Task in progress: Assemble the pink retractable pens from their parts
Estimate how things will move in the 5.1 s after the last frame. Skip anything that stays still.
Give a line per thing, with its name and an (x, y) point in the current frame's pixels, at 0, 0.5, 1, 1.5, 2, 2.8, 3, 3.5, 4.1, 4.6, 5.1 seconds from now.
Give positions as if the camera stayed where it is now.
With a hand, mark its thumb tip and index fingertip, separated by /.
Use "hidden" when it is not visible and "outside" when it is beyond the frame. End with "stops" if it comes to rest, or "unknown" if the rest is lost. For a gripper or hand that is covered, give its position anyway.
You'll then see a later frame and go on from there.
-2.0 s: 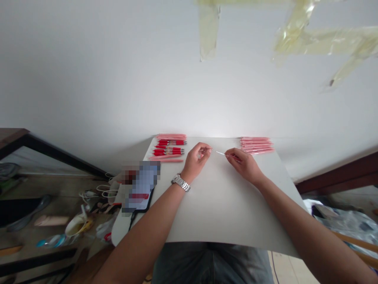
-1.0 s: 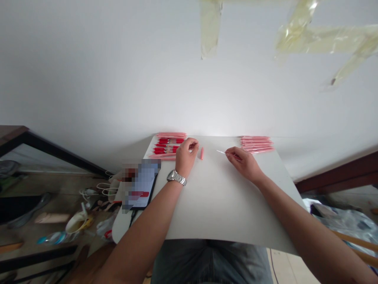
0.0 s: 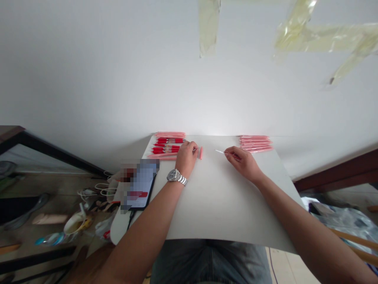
white pen refill: (220, 151) (220, 151) (220, 152) (220, 152) (219, 154) (217, 151) (215, 149) (212, 148) (205, 150) (197, 148) (194, 145)
left hand: (197, 150)/(198, 151) (197, 148)/(199, 150) (199, 145)/(202, 144) (214, 152)/(214, 149) (217, 155)/(217, 155) (213, 150)/(212, 150) (209, 147)/(207, 148) (204, 143)/(203, 145) (201, 141)/(199, 144) (197, 141)/(192, 140) (195, 146)/(195, 144)

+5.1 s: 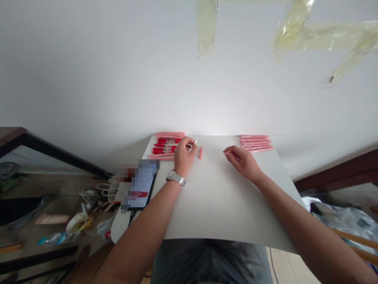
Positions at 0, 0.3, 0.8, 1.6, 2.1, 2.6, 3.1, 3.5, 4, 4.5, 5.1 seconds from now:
white pen refill: (194, 145) (196, 147) (198, 151) (198, 152) (198, 153) hidden hidden hidden hidden hidden hidden
pink pen barrel: (227, 153) (228, 153) (227, 153) (227, 153) (227, 153) (228, 153) (226, 153) (221, 156) (220, 156) (219, 153) (218, 150)
left hand: (195, 146)/(195, 144) (197, 147)/(197, 147) (197, 149)/(197, 150) (197, 148)/(196, 151) (196, 147)/(197, 149) (205, 147)/(206, 149) (211, 151)/(212, 151) (217, 159)/(219, 156) (217, 157)/(219, 157) (213, 152)/(215, 152) (209, 151)/(212, 149)

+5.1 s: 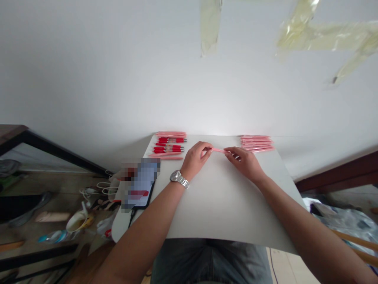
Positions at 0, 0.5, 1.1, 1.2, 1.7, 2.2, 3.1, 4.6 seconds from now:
left hand: (210, 151)/(213, 149) (208, 149)/(211, 148) (201, 144)/(203, 144) stops

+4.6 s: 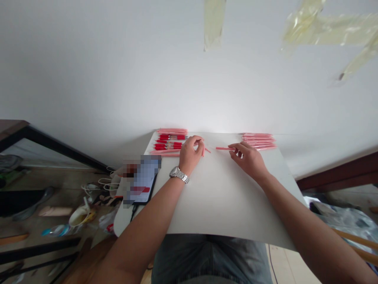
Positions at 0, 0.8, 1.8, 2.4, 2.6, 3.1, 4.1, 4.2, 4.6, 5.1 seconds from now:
left hand: (202, 142)/(204, 142) (207, 144)/(209, 142) (204, 143)/(206, 142) (200, 141)/(198, 147) (196, 141)/(195, 146) (194, 141)/(194, 146) (199, 141)/(198, 147) (200, 141)/(199, 147) (205, 143)/(205, 145) (210, 149)/(212, 146)
right hand: (232, 152)/(229, 148) (231, 150)/(229, 147) (228, 155)/(227, 151) (232, 148)/(235, 151) (233, 148)/(238, 153) (234, 147)/(240, 155) (229, 153)/(228, 148) (229, 154)/(228, 149) (229, 154)/(229, 153) (233, 149)/(234, 149)

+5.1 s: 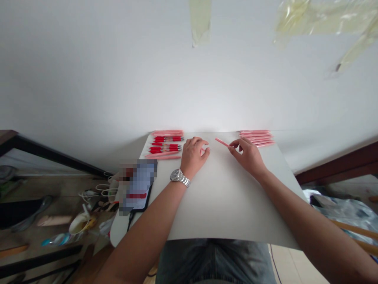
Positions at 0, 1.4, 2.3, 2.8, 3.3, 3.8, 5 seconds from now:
right hand: (230, 148)/(231, 148) (229, 147)/(230, 147) (230, 147)/(231, 147) (230, 148)/(231, 147) (229, 149)/(229, 149) (228, 149)/(229, 149) (226, 151)/(223, 149)

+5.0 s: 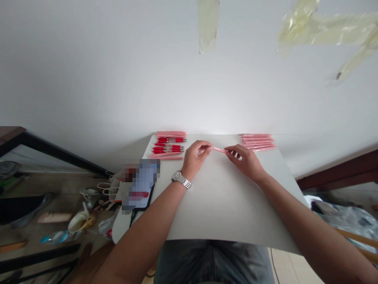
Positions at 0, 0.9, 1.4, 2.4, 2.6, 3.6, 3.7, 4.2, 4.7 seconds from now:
pink pen barrel: (220, 150) (221, 150) (224, 147) (235, 145) (234, 145) (232, 141) (231, 142) (232, 144) (235, 145)
small pink pen plunger: (207, 154) (207, 154) (207, 154) (207, 154) (207, 154) hidden hidden (209, 150) (210, 146)
left hand: (212, 148)/(212, 146) (212, 148)/(214, 146) (211, 147)/(212, 145) (205, 149)/(208, 146) (205, 150)/(208, 148) (207, 155)/(207, 154) (207, 154)/(208, 155) (209, 152)/(209, 152) (209, 149)/(212, 147)
right hand: (228, 153)/(225, 151) (227, 154)/(225, 153) (228, 153)/(227, 151) (230, 151)/(232, 150) (230, 151)/(232, 150) (232, 148)/(232, 147) (232, 148)/(231, 144) (230, 150)/(231, 149) (229, 153)/(236, 134)

